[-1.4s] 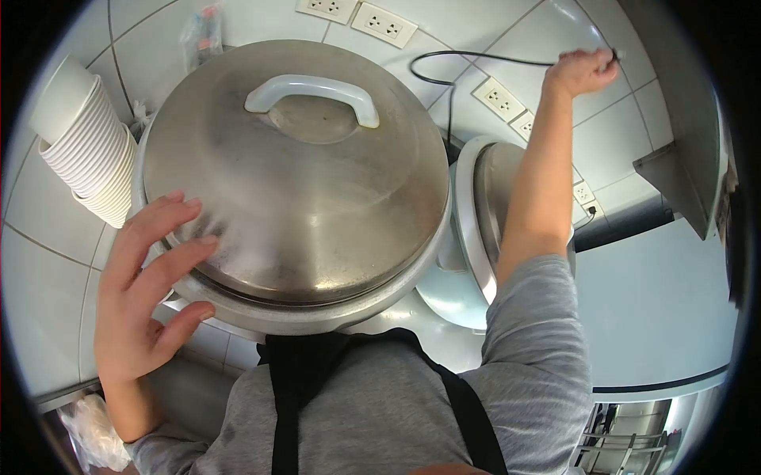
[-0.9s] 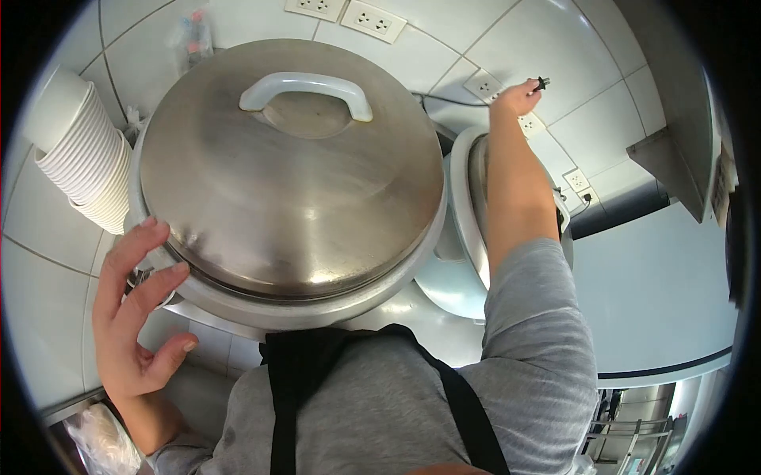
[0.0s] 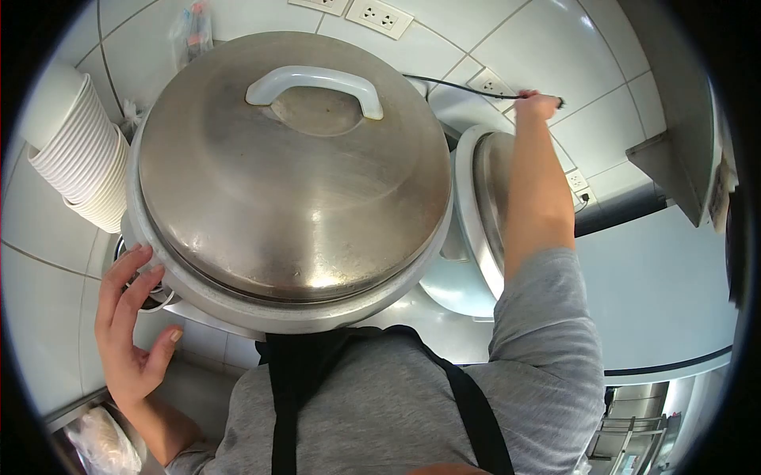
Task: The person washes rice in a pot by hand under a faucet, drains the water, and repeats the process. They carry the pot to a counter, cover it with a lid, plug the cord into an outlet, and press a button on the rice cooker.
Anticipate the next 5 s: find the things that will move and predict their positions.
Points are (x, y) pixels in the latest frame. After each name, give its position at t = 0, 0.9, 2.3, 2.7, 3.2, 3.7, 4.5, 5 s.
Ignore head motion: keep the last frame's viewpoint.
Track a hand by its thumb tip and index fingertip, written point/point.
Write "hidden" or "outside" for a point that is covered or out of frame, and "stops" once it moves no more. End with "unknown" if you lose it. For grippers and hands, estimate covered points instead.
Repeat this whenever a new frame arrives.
black power cord with plug: (485, 94) (488, 76) (477, 111) (470, 115) (465, 114) (469, 115) (475, 116) (475, 116)
left hand: (176, 332)/(153, 270) (170, 343)/(149, 283) (154, 333)/(131, 280) (144, 332)/(120, 272) (150, 316)/(128, 252) (156, 307)/(133, 251) (350, 327)/(318, 307) (359, 296)/(341, 293)
right hand: (554, 100)/(542, 91) outside (497, 78)/(505, 95) (486, 94)/(492, 103) (479, 95)/(475, 106) (487, 90)/(490, 93) (589, 207)/(583, 174) (487, 356)/(487, 346)

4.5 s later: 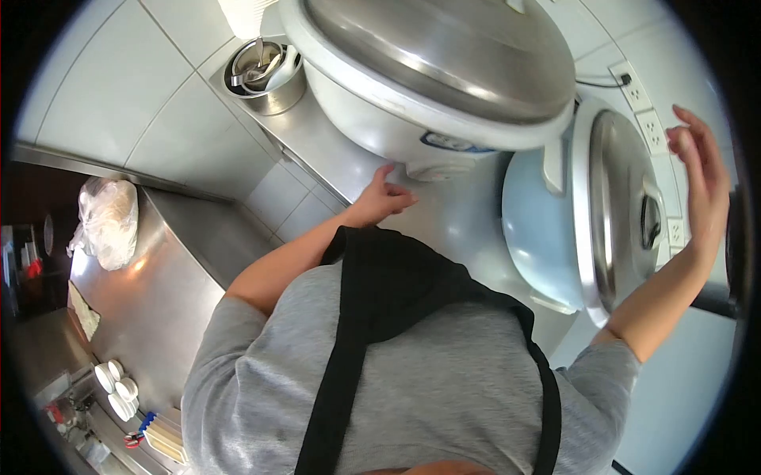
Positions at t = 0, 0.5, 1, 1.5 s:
large white rice cooker with steel lid: (428, 77) (428, 77) (419, 48) (435, 37)
left hand: (413, 197)/(394, 173) (438, 178)/(423, 169) (341, 101)/(316, 68) (353, 55)/(343, 32)
right hand: (680, 131)/(677, 111) (535, 288)/(540, 273) (466, 201)/(515, 165) (445, 173)/(502, 137)

